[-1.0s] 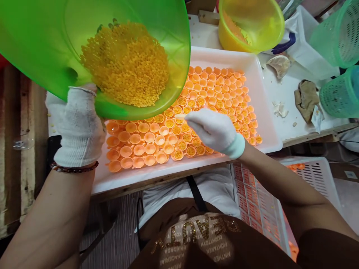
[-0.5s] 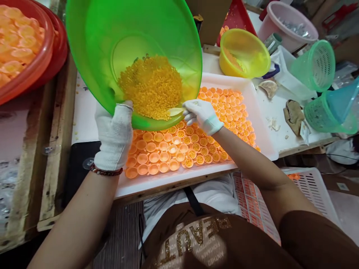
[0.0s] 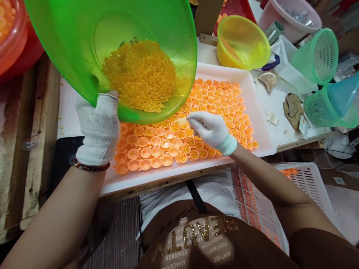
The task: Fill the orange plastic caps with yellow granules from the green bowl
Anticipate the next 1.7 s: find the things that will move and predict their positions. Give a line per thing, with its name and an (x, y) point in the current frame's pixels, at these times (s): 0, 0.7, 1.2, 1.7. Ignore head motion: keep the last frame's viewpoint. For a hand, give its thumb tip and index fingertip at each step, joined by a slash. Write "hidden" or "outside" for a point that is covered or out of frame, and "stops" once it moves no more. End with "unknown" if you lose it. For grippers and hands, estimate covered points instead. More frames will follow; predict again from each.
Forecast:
green plastic bowl: (117, 43) (120, 30) (110, 37) (117, 28)
small white spoon: (183, 121) (169, 100) (178, 127) (168, 98)
right hand: (191, 120)/(188, 121) (174, 93)/(176, 95) (187, 120)/(185, 124) (170, 89)/(169, 92)

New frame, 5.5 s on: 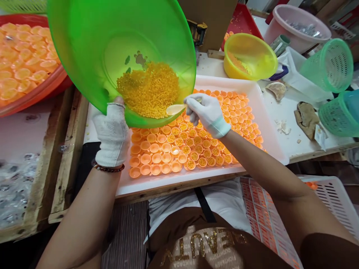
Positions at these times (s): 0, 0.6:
left hand: (122, 101)/(117, 92) (121, 100)/(120, 100)

